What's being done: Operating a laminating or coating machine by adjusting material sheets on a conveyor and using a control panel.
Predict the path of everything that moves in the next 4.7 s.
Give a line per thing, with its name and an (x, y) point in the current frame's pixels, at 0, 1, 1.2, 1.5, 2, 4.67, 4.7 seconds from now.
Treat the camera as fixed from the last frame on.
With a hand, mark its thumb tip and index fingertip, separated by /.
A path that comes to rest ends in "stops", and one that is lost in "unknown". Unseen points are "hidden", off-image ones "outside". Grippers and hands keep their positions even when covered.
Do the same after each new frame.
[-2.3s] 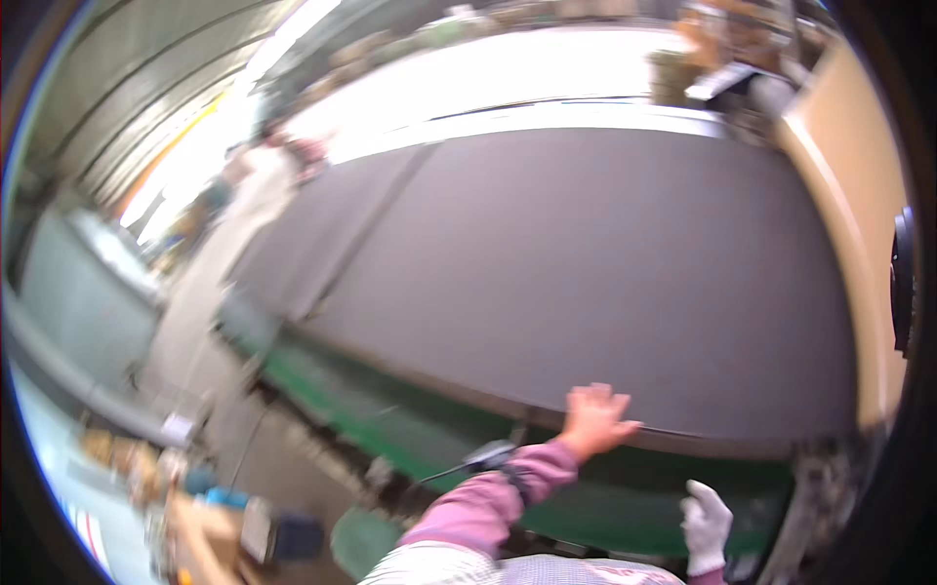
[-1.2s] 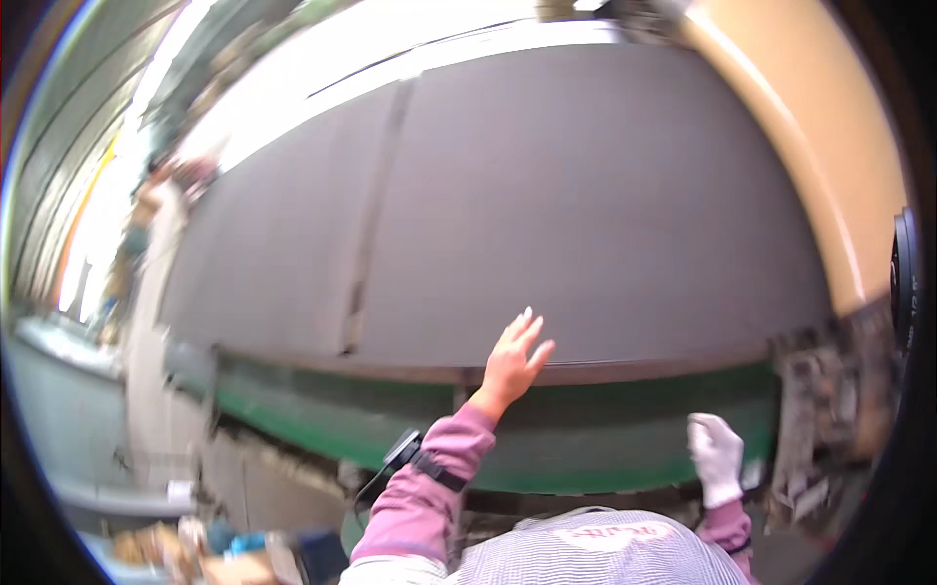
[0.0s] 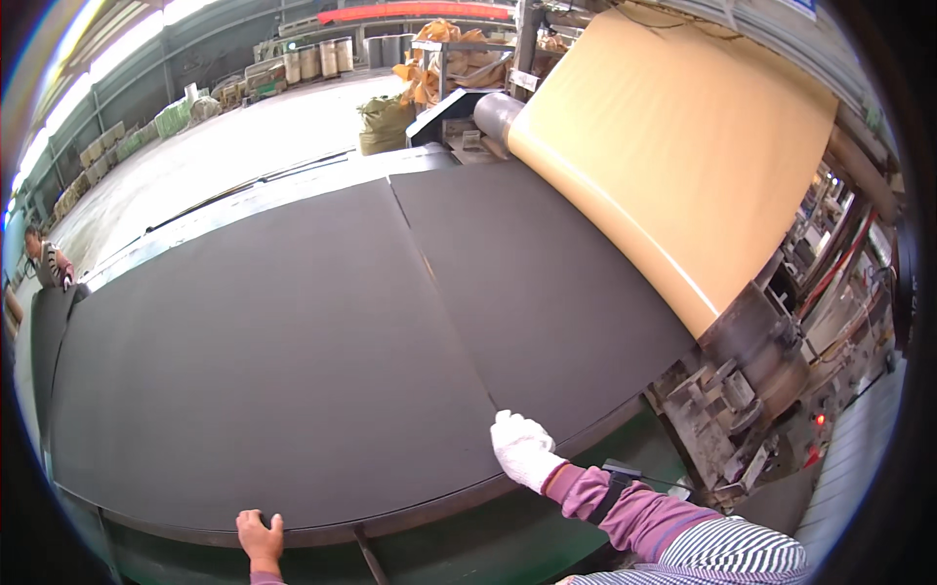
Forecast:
matte dark gray sheet: (256, 366) (481, 323) (518, 323) (524, 323) (248, 447) (576, 293) (585, 290)
matte dark gray sheet: hidden hidden hidden hidden (54, 449) (317, 371) (317, 369)
left hand: (276, 519)/(260, 516) (387, 513)/(374, 499) (438, 501)/(416, 491) (416, 501)/(400, 472) (434, 490)/(414, 483) (279, 536)/(272, 526) (278, 538)/(271, 528)
right hand: (507, 439)/(510, 430) (642, 382)/(638, 373) (635, 435)/(630, 418) (598, 485)/(594, 471) (579, 480)/(568, 473) (548, 413)/(549, 410) (550, 413)/(550, 409)

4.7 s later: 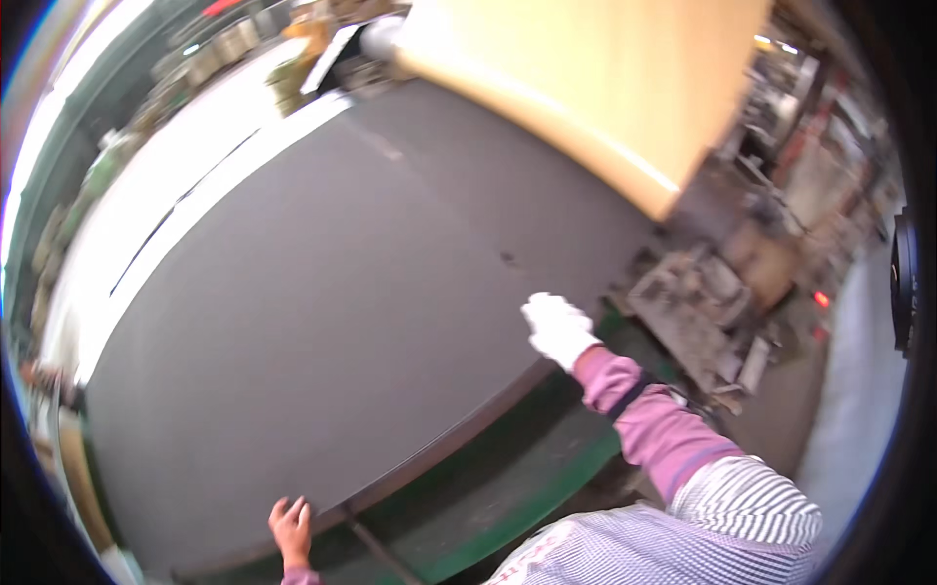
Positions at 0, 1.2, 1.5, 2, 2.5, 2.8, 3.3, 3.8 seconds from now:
matte dark gray sheet: (281, 329) (265, 342) (206, 387) (291, 306) (320, 307) (280, 334) (322, 286) (377, 215)
matte dark gray sheet: hidden (95, 494) (95, 494) (95, 494) (95, 494) (95, 494) (153, 443) (155, 450)
left hand: (298, 509)/(291, 500) (341, 467)/(339, 459) (318, 465)/(303, 468) (334, 488)/(322, 494) (360, 474)/(343, 461) (246, 505)/(228, 500) (277, 516)/(250, 509) (274, 507)/(263, 508)
right hand: (534, 324)/(534, 320) (571, 432)/(558, 415) (496, 411)/(478, 401) (523, 438)/(524, 430) (551, 431)/(547, 433) (525, 417)/(518, 413) (315, 478)/(300, 453) (421, 402)/(397, 367)

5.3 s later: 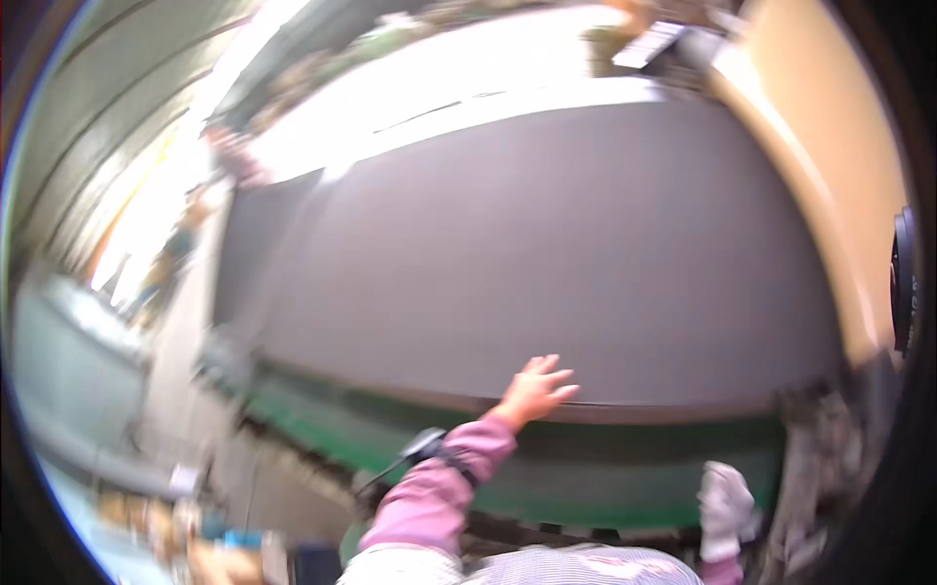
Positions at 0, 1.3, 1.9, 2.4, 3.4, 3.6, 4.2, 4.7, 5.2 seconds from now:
matte dark gray sheet: (542, 249) (622, 245) (579, 242) (610, 237) (766, 205) (766, 205) hidden hidden hidden
matte dark gray sheet: (261, 249) (261, 249) (344, 274) (367, 271) (547, 235) (584, 237) (623, 235) (511, 228) (647, 233)
left hand: (570, 390)/(566, 370) (568, 406)/(571, 378) (405, 370)/(375, 354) (415, 370)/(402, 366) (434, 372)/(436, 362) (483, 380)/(479, 365) (549, 359)/(543, 350) (544, 371)/(533, 362) (511, 355)/(506, 346)
right hand: (711, 474)/(713, 465) (721, 435)/(722, 431) (609, 388)/(604, 368) (540, 380)/(544, 346) (714, 338)/(714, 326) (704, 382)/(707, 365) (690, 460)/(694, 443) (691, 450)/(688, 441) (689, 430)/(692, 417)

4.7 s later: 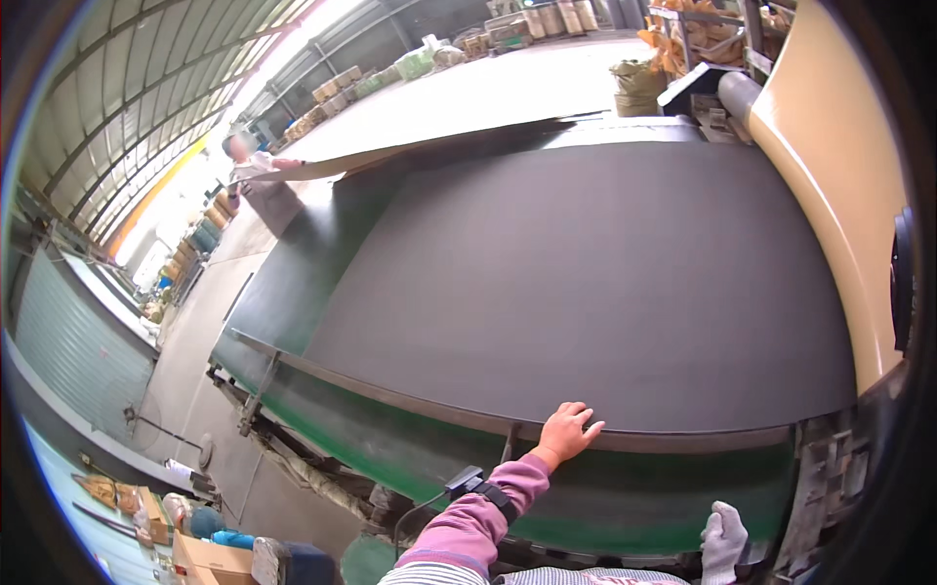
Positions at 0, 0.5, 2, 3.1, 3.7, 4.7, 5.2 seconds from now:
matte dark gray sheet: (593, 278) (715, 297) (720, 293) (720, 293) hidden hidden hidden
glossy scuffed gray sheet: (410, 149) (410, 149) (462, 280) (666, 296) (738, 296) (755, 284) (774, 293)
left hand: (596, 422)/(586, 410) (566, 402)/(562, 391) (435, 375)/(424, 368) (558, 413)/(553, 403) (706, 410)/(696, 392) (639, 392)/(641, 382) (746, 380)/(741, 375)
right hand: (717, 517)/(716, 508) (722, 499)/(727, 486) (704, 404)/(702, 388) (770, 497)/(777, 481) (780, 544)/(789, 529) unknown

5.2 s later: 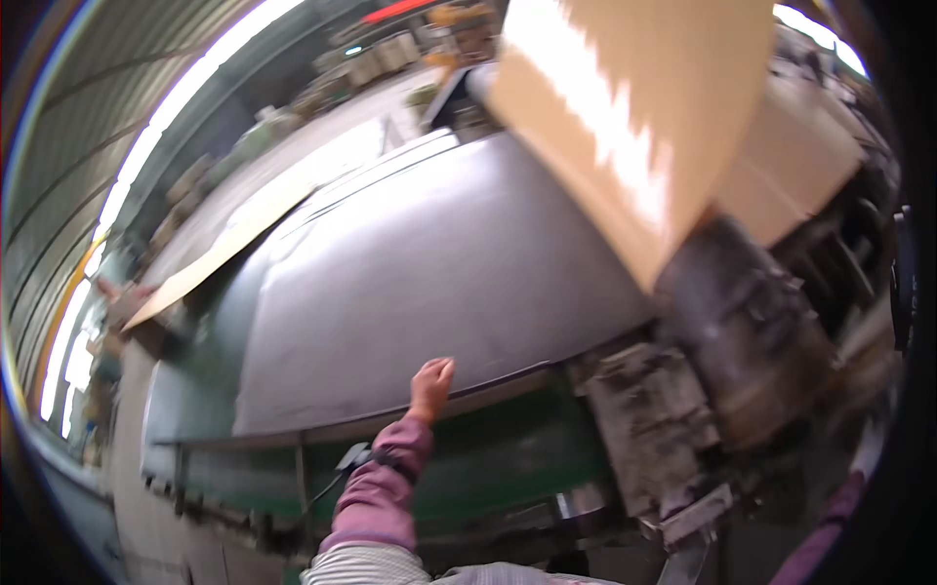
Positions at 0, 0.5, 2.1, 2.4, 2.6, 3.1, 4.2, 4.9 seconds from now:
glossy scuffed gray sheet: (432, 285) (415, 297) (482, 270) (479, 277) (492, 267) (433, 277) stops
wrinkled tan sheet: (234, 237) (234, 237) (234, 237) (234, 237) (234, 237) (293, 343) (345, 315) (385, 302)
left hand: (433, 373)/(436, 368) (402, 398)/(401, 402) (448, 381)/(445, 384) (464, 380)/(461, 379) (464, 374)/(463, 367) (383, 411)/(383, 400) (309, 445)/(304, 414) (357, 434)/(355, 380)

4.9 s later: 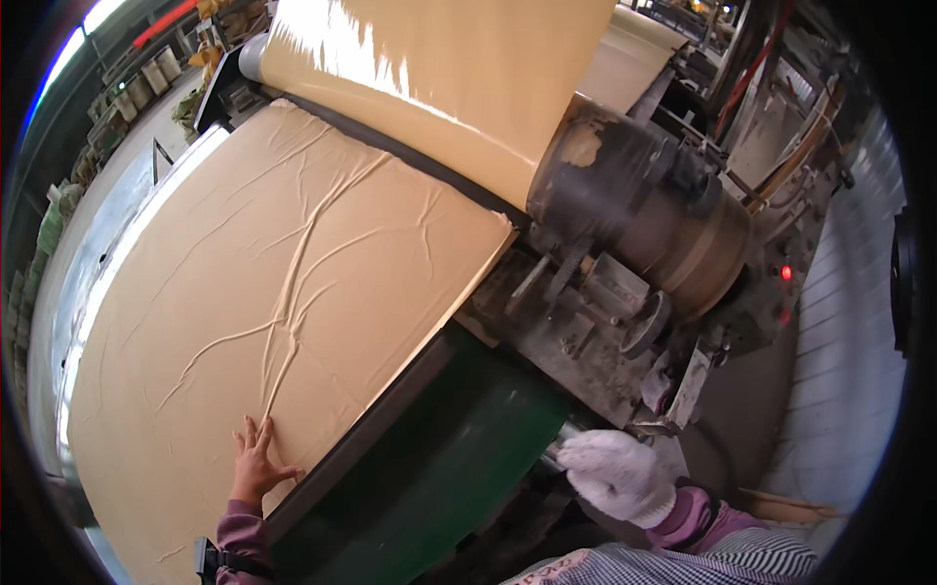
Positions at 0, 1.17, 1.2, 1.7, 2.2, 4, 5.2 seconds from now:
wrinkled tan sheet: (256, 307) (369, 210) (365, 209) (378, 187) (379, 184) (332, 275) (332, 275)
left hand: (304, 475)/(265, 416) (326, 396)/(304, 337) (332, 395)/(307, 336) (371, 360)/(338, 306) (363, 360)/(345, 316) (458, 553)/(456, 553) (535, 550)/(521, 552)
right hand: (577, 471)/(569, 457) (785, 257)/(788, 246) (790, 258)/(792, 245) (788, 255)/(791, 242) (784, 252)/(789, 250) (711, 445)/(699, 441) (716, 430)/(708, 432)

